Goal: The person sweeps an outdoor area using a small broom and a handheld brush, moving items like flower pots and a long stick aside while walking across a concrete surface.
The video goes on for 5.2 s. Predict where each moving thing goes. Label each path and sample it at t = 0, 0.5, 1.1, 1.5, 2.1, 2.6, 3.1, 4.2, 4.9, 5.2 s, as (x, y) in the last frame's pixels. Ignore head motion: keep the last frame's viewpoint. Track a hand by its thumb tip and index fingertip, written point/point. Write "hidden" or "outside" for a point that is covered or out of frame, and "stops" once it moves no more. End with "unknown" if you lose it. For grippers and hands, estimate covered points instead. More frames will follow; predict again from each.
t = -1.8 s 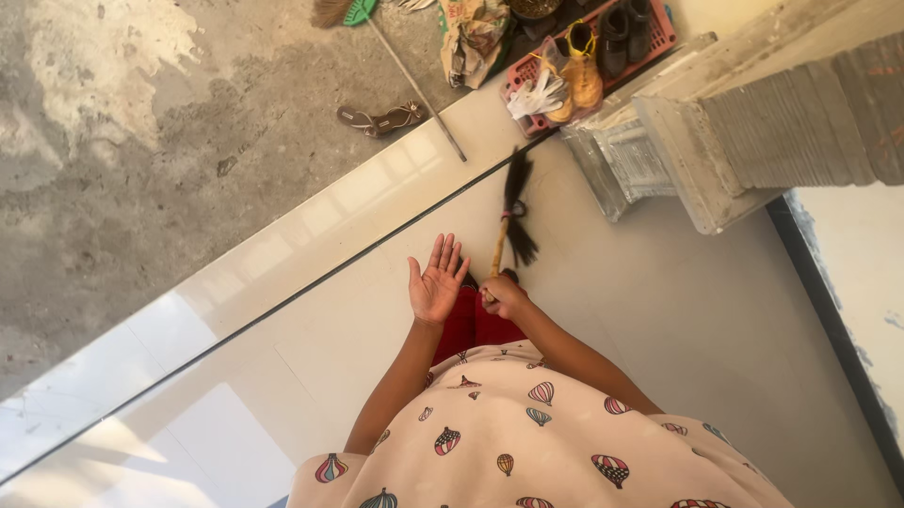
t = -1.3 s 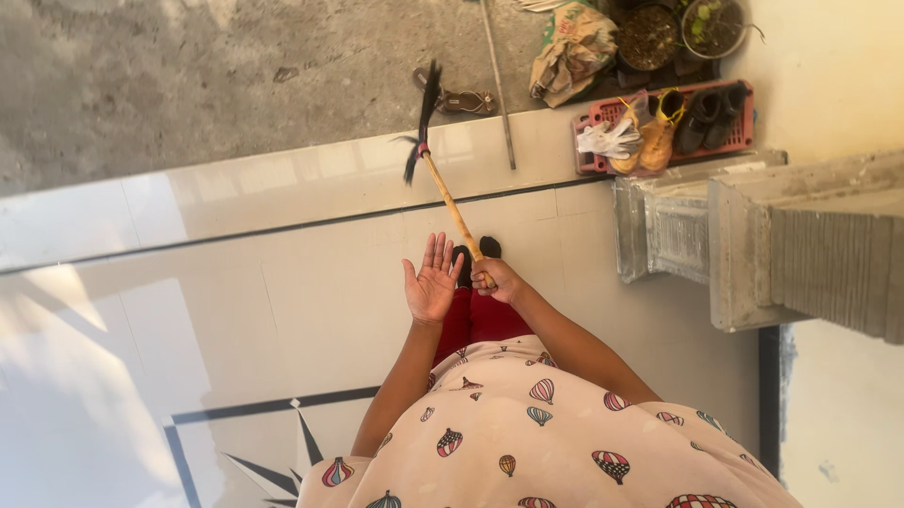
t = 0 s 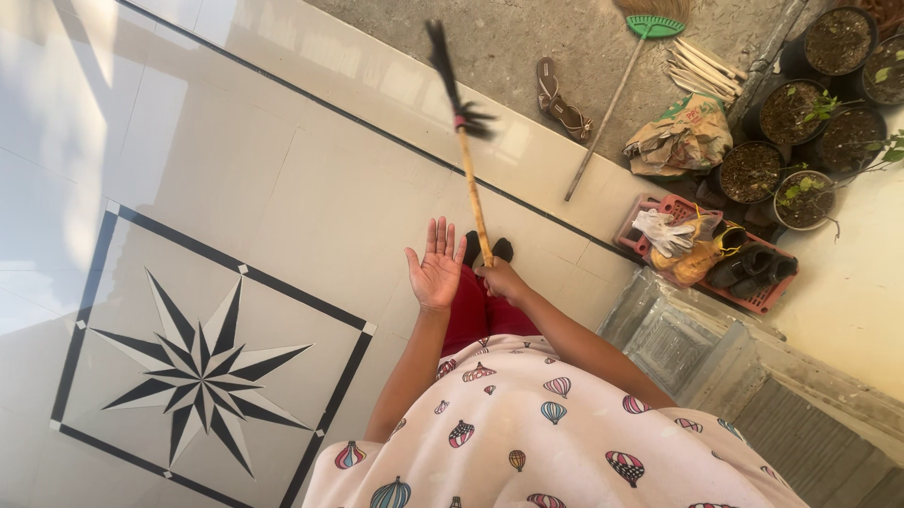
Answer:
black-bristled broom with bamboo handle: (469, 169) (448, 237) (543, 103) (554, 113) (608, 95) (660, 60) (711, 59) (726, 112) (738, 134) (680, 182)
left hand: (404, 246)/(433, 220) (401, 250)/(429, 224) (430, 221)/(464, 201) (462, 151)/(506, 140) (487, 83)/(532, 88) (537, 38)/(578, 43) (650, 22)/(680, 44) (714, 58)/(724, 96) (763, 98)/(743, 133) (749, 122)/(721, 149)
right hand: (480, 269)/(484, 270) (485, 253)/(497, 254) (537, 215)/(547, 213) (528, 193)/(536, 194) (554, 161)/(564, 168) (597, 135)/(606, 144) (644, 129)/(644, 135) (658, 158)/(648, 155) (691, 158)/(694, 149) (645, 178)/(649, 177)

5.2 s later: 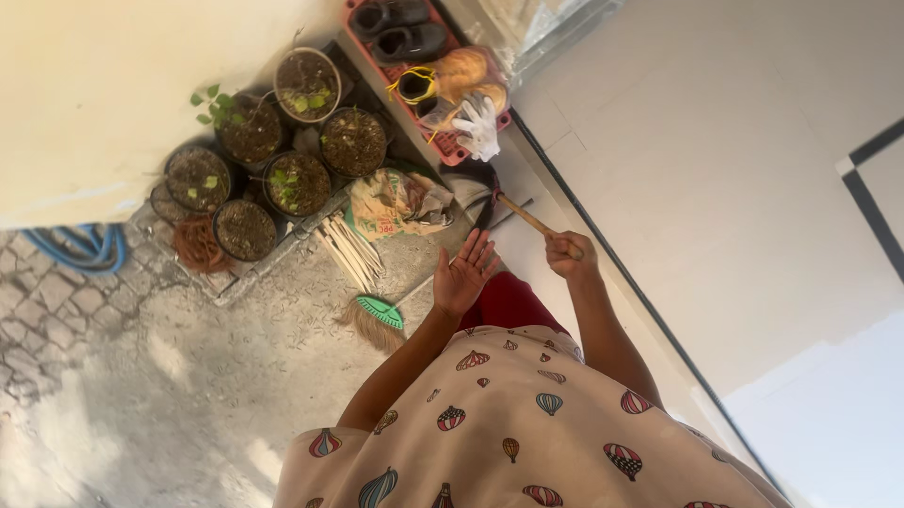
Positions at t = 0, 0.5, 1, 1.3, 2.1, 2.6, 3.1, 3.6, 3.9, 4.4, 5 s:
black-bristled broom with bamboo handle: (511, 206) (504, 222) (526, 271) (524, 270) (554, 302) (527, 303) (580, 346) (641, 474) (626, 423) (601, 427) (656, 460)
left hand: (440, 246)/(476, 231) (449, 232)/(487, 222) (443, 276)/(478, 269) (470, 278)/(505, 275) (470, 264)/(503, 281) (473, 260)/(505, 276) (503, 300)/(533, 322) (587, 376)/(612, 404) (598, 374)/(625, 399) (597, 384)/(622, 407) (632, 386)/(655, 413)
right hand: (553, 232)/(544, 229) (528, 278)/(530, 282) (512, 318)/(518, 327) (521, 353)/(524, 355) (523, 331)/(526, 330) (459, 352)/(454, 356) (547, 365)/(546, 361) (569, 449)/(567, 447) (564, 464)/(562, 469) (566, 446)/(564, 435) (591, 500)/(590, 495)

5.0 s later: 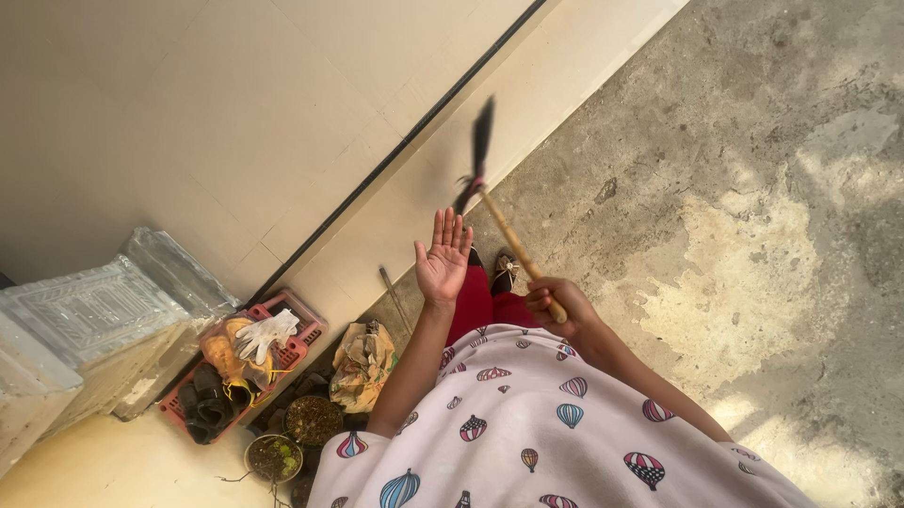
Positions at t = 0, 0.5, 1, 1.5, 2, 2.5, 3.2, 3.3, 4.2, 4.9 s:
black-bristled broom with bamboo handle: (490, 206) (434, 187) (611, 121) (526, 137) (568, 81) (768, 30) (686, 45) (678, 56) outside outside
left hand: (415, 238)/(439, 211) (382, 209)/(409, 182) (418, 189)/(451, 169) (462, 144)/(499, 123) (528, 116)/(564, 89) (615, 61)/(661, 37) (616, 30)/(660, 4) (620, 19)/outside outside outside
right hand: (534, 285)/(534, 280) (468, 218)/(462, 219) (548, 167)/(549, 167) (576, 202)/(577, 202) (586, 120)/(579, 123) (687, 105)/(691, 105) (721, 84)/(720, 88) (701, 72)/(704, 77) outside outside

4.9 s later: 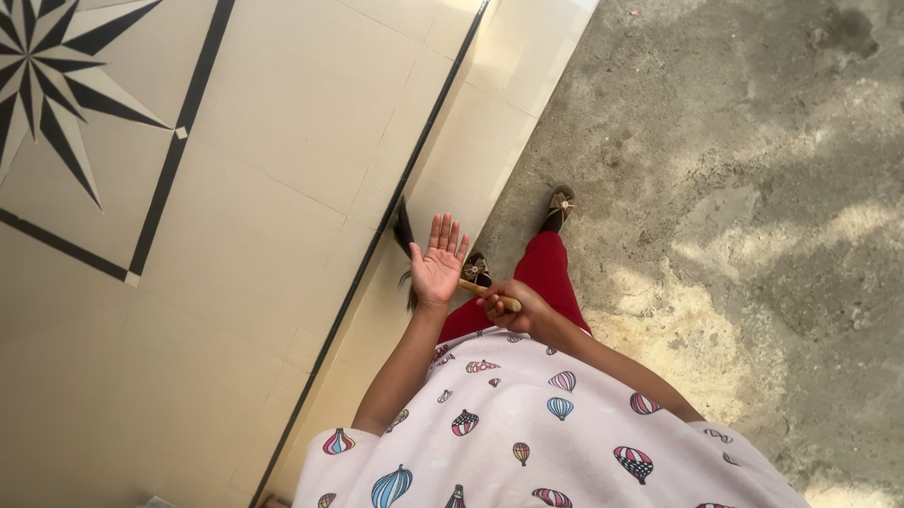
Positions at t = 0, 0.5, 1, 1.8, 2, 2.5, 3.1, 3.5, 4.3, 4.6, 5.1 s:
black-bristled broom with bamboo handle: (460, 284) (533, 141) (659, 42) (541, 160) (534, 78) outside outside outside outside outside outside
left hand: (408, 240)/(438, 215) (451, 216)/(478, 188) (498, 157)/(527, 123) (484, 142)/(503, 104) (494, 127)/(519, 90) (556, 35)/outside outside outside outside outside outside
right hand: (485, 295)/(487, 296) (567, 153)/(563, 154) (638, 125)/(643, 125) (547, 154)/(553, 156) (569, 104)/(564, 109) (674, 15)/(681, 15) outside outside outside outside outside

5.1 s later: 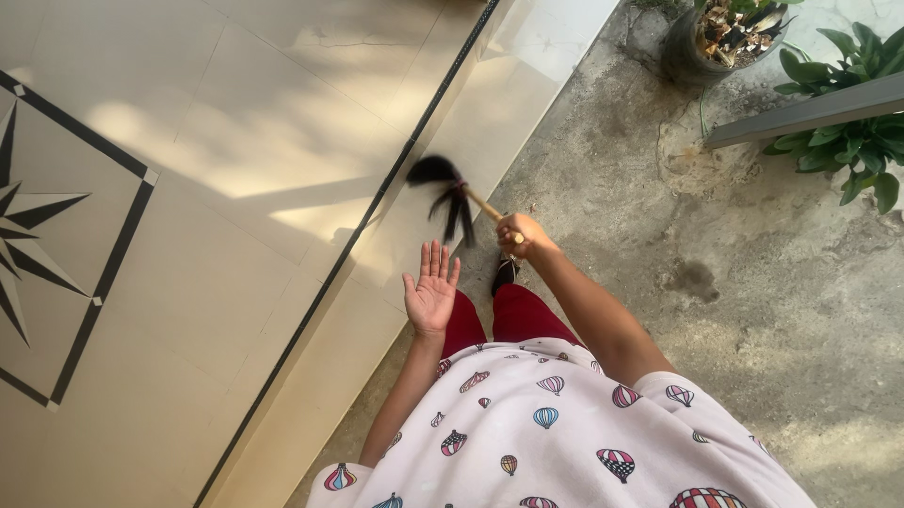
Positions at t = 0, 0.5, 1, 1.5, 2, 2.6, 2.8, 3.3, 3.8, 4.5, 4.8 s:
black-bristled broom with bamboo handle: (473, 196) (623, 157) (524, 152) (540, 69) outside (590, 41) (600, 1) outside outside outside outside
left hand: (403, 271)/(425, 243) (449, 225)/(482, 203) (467, 157)/(501, 138) (471, 98)/(505, 77) (504, 50)/(543, 26) outside outside outside outside outside outside
right hand: (500, 227)/(496, 224) (567, 214)/(570, 216) (561, 214)/(570, 216) (575, 91)/(567, 93) (622, 70)/(624, 71) (636, 51)/(635, 58) (628, 4)/(638, 4) outside/(668, 2) outside (665, 2)/(672, 0) outside

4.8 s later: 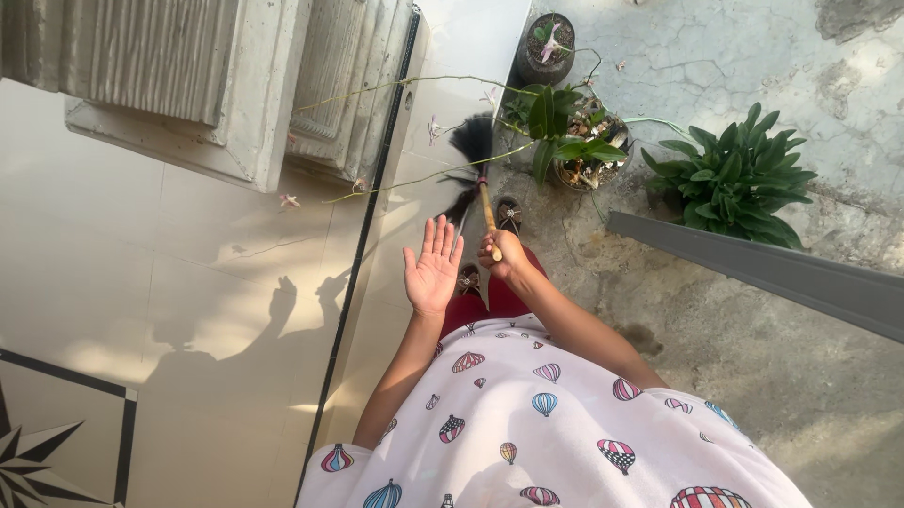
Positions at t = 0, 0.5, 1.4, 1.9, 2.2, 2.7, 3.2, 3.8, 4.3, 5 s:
black-bristled broom with bamboo handle: (484, 193) (432, 245) (632, 313) (719, 292) (733, 248) (741, 120) (723, 29) outside outside outside
left hand: (403, 245)/(431, 219) (393, 290)/(423, 269) (542, 298)/(585, 294) (590, 301)/(635, 291) (593, 277)/(636, 263) (609, 165)/(659, 148) (606, 81)/(654, 65) (544, 56)/(583, 20) (595, 8)/outside outside
right hand: (482, 236)/(491, 236) (454, 310)/(461, 312) (619, 370)/(618, 372) (673, 359)/(678, 366) (704, 313)/(700, 314) (719, 202)/(714, 206) (704, 140)/(711, 143) (667, 57)/(672, 55) (733, 5)/(732, 7) outside

